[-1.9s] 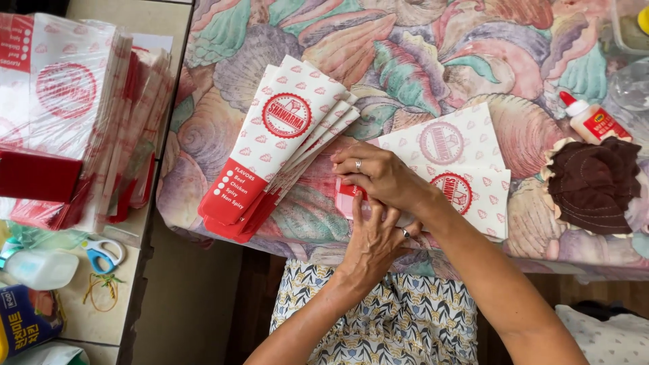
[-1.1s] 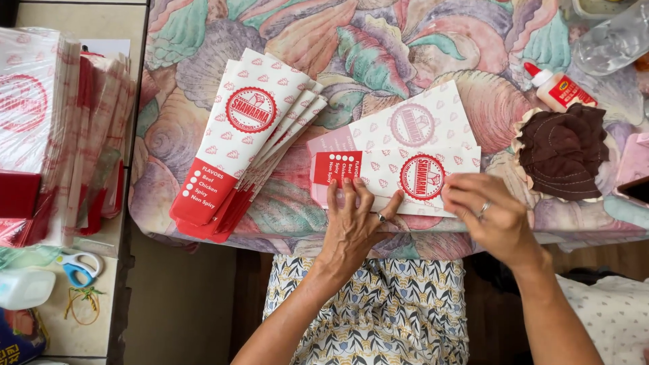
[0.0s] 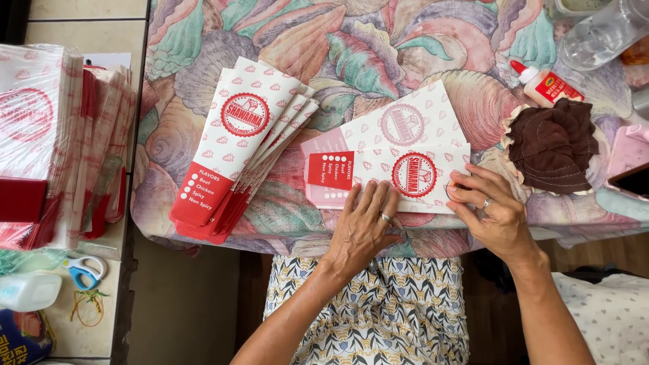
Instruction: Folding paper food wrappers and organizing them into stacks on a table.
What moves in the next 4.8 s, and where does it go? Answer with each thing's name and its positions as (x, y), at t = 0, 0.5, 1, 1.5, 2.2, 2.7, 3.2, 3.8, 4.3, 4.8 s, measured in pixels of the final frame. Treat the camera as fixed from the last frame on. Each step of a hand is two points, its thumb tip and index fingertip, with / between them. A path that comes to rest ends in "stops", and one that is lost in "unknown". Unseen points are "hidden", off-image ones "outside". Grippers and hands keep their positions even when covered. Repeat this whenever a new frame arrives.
red and white shawarma wrapper: (390, 176) (411, 174) (393, 176) (393, 176) (392, 163) (243, 141) (230, 141) (224, 146) stops
red and white shawarma wrapper: (388, 136) (388, 136) (388, 136) (388, 136) (388, 136) (388, 136) (388, 136) (394, 160) stops
small orange cap: (452, 190) (459, 193) (465, 197) (471, 200) (520, 187) stops
left hand: (401, 241)/(397, 190) (399, 233)/(411, 201) (401, 231)/(409, 193) (398, 213)/(407, 190) (380, 162)/(396, 155) (202, 148)/(213, 118) (188, 150)/(194, 126) (323, 215)/(302, 150) (327, 212)/(316, 169) (336, 211)/(319, 188)
right hand: (448, 201)/(451, 194) (330, 170)/(330, 161) (473, 150)/(480, 140) (467, 205)/(469, 195) (506, 185)/(515, 181) (501, 183)/(513, 178) (503, 184)/(513, 178) (452, 223)/(467, 180) (453, 215)/(465, 181) (453, 216)/(463, 184)

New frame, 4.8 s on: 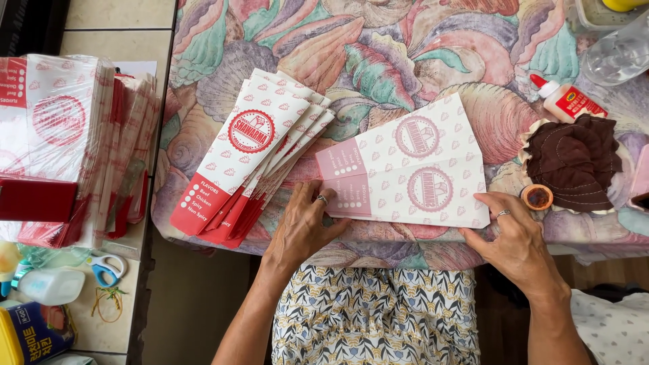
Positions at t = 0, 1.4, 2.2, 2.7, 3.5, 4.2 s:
right hand: (466, 227)/(478, 195) (430, 226)/(433, 209) (403, 222)/(405, 219) (403, 219)/(404, 218) (400, 214)/(402, 213) (370, 215)/(376, 214)

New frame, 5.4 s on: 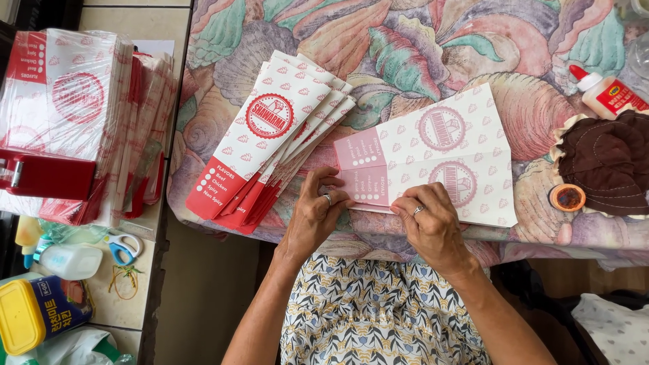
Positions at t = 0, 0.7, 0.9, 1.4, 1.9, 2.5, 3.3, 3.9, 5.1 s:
left hand: (353, 198)/(347, 200) (353, 195)/(343, 198) (352, 195)/(343, 197) (350, 197)/(362, 201) (359, 228)/(366, 217) (395, 248)/(392, 206) (395, 257)/(408, 207) (394, 265)/(420, 208) (383, 255)/(418, 204)
right hand: (392, 205)/(396, 206) (393, 201)/(395, 200) (394, 200)/(396, 201) (397, 202)/(403, 205) (397, 207)/(405, 208) (417, 211)/(422, 212) (424, 212)/(430, 212) (436, 213)/(441, 210) (463, 215)/(472, 213)

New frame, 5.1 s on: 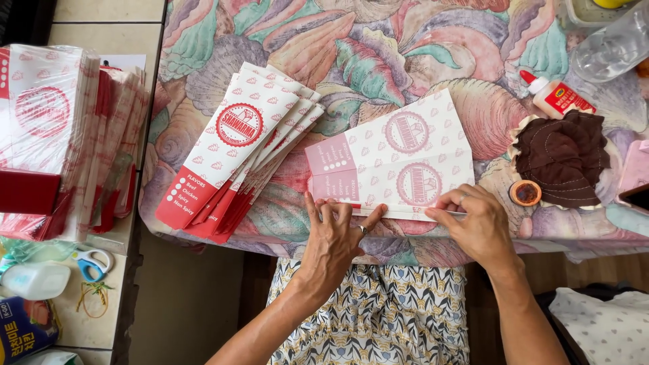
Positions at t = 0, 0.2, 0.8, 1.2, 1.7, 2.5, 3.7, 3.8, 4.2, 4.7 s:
small orange cap: (525, 193) (525, 193) (525, 193) (526, 193) (448, 214) (420, 218) (355, 196) (353, 197) (379, 209) (346, 201)
left hand: (357, 254)/(386, 202) (358, 254)/(385, 204) (362, 248)/(386, 204) (362, 249)/(384, 203) (337, 233)/(385, 202) (357, 247)/(384, 204) (363, 238)/(354, 197) (369, 241)/(353, 197) (389, 224)/(381, 209) (364, 208)/(360, 204)
right hand: (429, 211)/(438, 209) (439, 211)/(446, 211) (467, 214)/(473, 204) (508, 199)/(526, 188) (437, 226)/(440, 205) (408, 225)/(408, 214) (365, 217)/(367, 170) (381, 223)/(386, 201) (390, 221)/(394, 212) (387, 222)/(392, 212)

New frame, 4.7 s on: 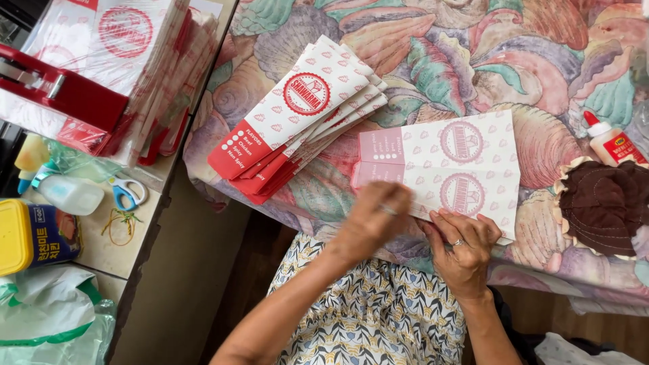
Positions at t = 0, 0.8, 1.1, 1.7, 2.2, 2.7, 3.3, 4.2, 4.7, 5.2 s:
red and white shawarma wrapper: (442, 167) (441, 168) (443, 169) (445, 167) (449, 160) (445, 161) (441, 176) (445, 182) (447, 186) (448, 188)
small orange cap: (391, 193) (344, 169) (342, 169) stops
left hand: (410, 204)/(413, 198) (354, 177)/(349, 166) (346, 181)/(357, 165) (414, 230)/(421, 222) (415, 225)/(423, 213) (424, 224)/(420, 197) (422, 219)/(421, 196) (382, 193)/(384, 194) stops
right hand: (424, 224)/(433, 215) (426, 224)/(434, 214) (432, 219)/(434, 212) (433, 215)/(436, 215) (432, 204)/(437, 207) (448, 126)/(449, 117) (441, 187)/(444, 191) (430, 204)/(431, 204) (479, 222)/(477, 220) (475, 223)/(476, 218)

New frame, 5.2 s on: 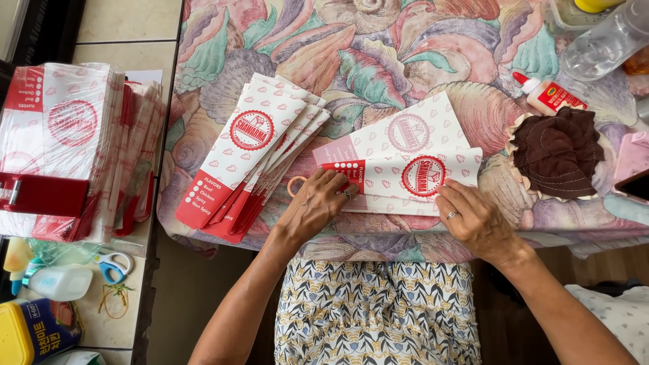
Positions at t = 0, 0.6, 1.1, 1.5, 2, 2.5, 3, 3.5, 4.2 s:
small orange cap: (297, 187) (297, 187) (297, 187) (297, 187) (297, 187) (294, 188) (370, 169) hidden hidden
left hand: (342, 194)/(345, 199) (351, 195)/(349, 196) (353, 197)/(369, 194) (365, 213)/(369, 208) (406, 250)/(408, 197) (401, 228)/(392, 186) (375, 230)/(412, 204) (374, 225)/(410, 200) (376, 230)/(406, 210)
right hand: (438, 203)/(437, 198) (455, 209)/(455, 206) (459, 213)/(444, 209) (452, 213)/(440, 209) (428, 227)/(427, 206) (302, 187)/(296, 192) (368, 184)/(362, 165) (402, 172)/(395, 157) (325, 175)/(322, 165)

